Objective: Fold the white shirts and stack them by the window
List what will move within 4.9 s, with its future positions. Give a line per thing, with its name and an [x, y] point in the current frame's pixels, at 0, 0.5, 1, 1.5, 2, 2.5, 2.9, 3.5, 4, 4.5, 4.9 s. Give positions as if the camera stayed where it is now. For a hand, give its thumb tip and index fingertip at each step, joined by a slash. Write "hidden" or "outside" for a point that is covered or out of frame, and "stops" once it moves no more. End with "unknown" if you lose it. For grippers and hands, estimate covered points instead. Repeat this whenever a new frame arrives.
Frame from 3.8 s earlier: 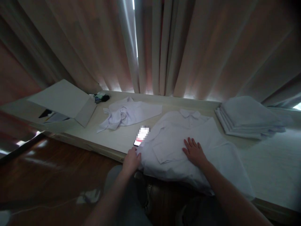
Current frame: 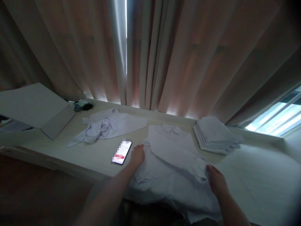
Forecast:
white collared shirt: [172, 166] [170, 166] [169, 156] [168, 154] [168, 154] [166, 160] stops
left hand: [143, 152]/[143, 147] [147, 145]/[147, 143] [147, 142]/[148, 139] [146, 138]/[145, 136] [145, 139]/[148, 137] [152, 145]/[150, 139] [154, 145]/[152, 139] [155, 151]/[154, 143] [156, 154]/[154, 144] [154, 163]/[152, 153] [155, 172]/[154, 160]
right hand: [205, 167]/[202, 166] [187, 157]/[187, 155] [151, 128]/[153, 128] [153, 124]/[153, 125] [152, 125]/[152, 123] [149, 134]/[149, 129] [154, 135]/[155, 129] [176, 153]/[179, 146] [179, 156]/[180, 149] [181, 172]/[182, 161] [180, 183]/[179, 170]

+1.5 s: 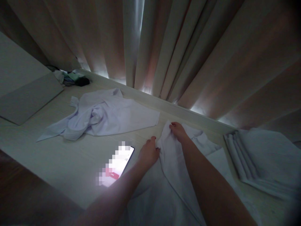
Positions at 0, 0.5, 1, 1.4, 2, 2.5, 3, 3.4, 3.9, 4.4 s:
white collared shirt: [188, 179] [188, 179] [183, 188] [183, 188] [183, 188] [183, 188] [183, 188] [183, 188] [183, 188] [180, 189]
left hand: [157, 148]/[156, 142] [156, 152]/[161, 147] [166, 164]/[164, 150] [170, 167]/[167, 152] [172, 179]/[170, 161] [173, 186]/[171, 165] [169, 206]/[166, 181] outside/[169, 200] outside/[143, 209] outside/[115, 215]
right hand: [170, 124]/[169, 125] [168, 125]/[169, 121] [161, 138]/[163, 129] [170, 143]/[172, 133] [205, 184]/[209, 171] [215, 200]/[215, 181] outside/[218, 209] outside outside outside

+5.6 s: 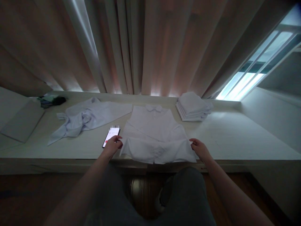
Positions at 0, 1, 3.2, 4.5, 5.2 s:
white collared shirt: [155, 135] [153, 128] [151, 125] [154, 134] [154, 134]
left hand: [122, 143]/[122, 139] [126, 125]/[124, 128] [131, 106]/[129, 104] [151, 127]/[150, 120] [154, 141]/[153, 134]

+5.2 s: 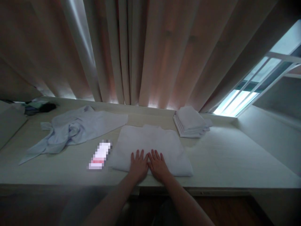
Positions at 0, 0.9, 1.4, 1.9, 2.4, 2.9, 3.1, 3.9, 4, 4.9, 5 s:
left hand: [149, 163]/[149, 154] [131, 163]/[128, 153] [132, 158]/[129, 148] [130, 162]/[127, 152] [147, 158]/[145, 148] [150, 156]/[148, 146] [151, 151]/[150, 142] [136, 143]/[133, 135] [135, 142]/[131, 135] [137, 137]/[133, 131] [134, 137]/[130, 131]
right hand: [149, 162]/[148, 153] [167, 162]/[170, 154] [173, 162]/[175, 153] [173, 165]/[175, 156] [155, 157]/[156, 148] [152, 155]/[153, 146] [151, 151]/[152, 143] [166, 147]/[167, 140] [166, 146]/[169, 140] [165, 140]/[169, 135] [167, 141]/[171, 135]

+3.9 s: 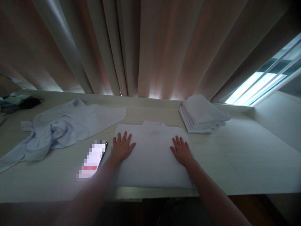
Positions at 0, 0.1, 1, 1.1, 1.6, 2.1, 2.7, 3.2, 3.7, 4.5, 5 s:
white collared shirt: [152, 154] [152, 154] [152, 154] [152, 154] [152, 154] [152, 154] [152, 154] [152, 154] [152, 155] [145, 159] [140, 162]
left hand: [135, 144]/[131, 135] [134, 143]/[130, 134] [136, 137]/[131, 129] [133, 137]/[128, 129] [133, 137]/[128, 129] [139, 142]/[134, 132] [133, 175]/[130, 160] unknown
right hand: [172, 148]/[173, 139] [173, 146]/[175, 138] [171, 139]/[175, 132] [173, 139]/[177, 132] [173, 139]/[177, 132] [174, 144]/[176, 135] [178, 174]/[178, 160] [184, 176]/[185, 163] [200, 172]/[204, 172] unknown

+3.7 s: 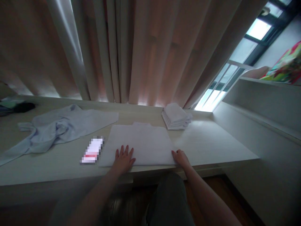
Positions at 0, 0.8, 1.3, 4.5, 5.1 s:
white collared shirt: [141, 145] [136, 146] [132, 146] [129, 148] [130, 149]
left hand: [134, 159]/[133, 149] [136, 160]/[134, 151] [113, 150]/[114, 148] [114, 152]/[112, 141] [114, 152]/[113, 144]

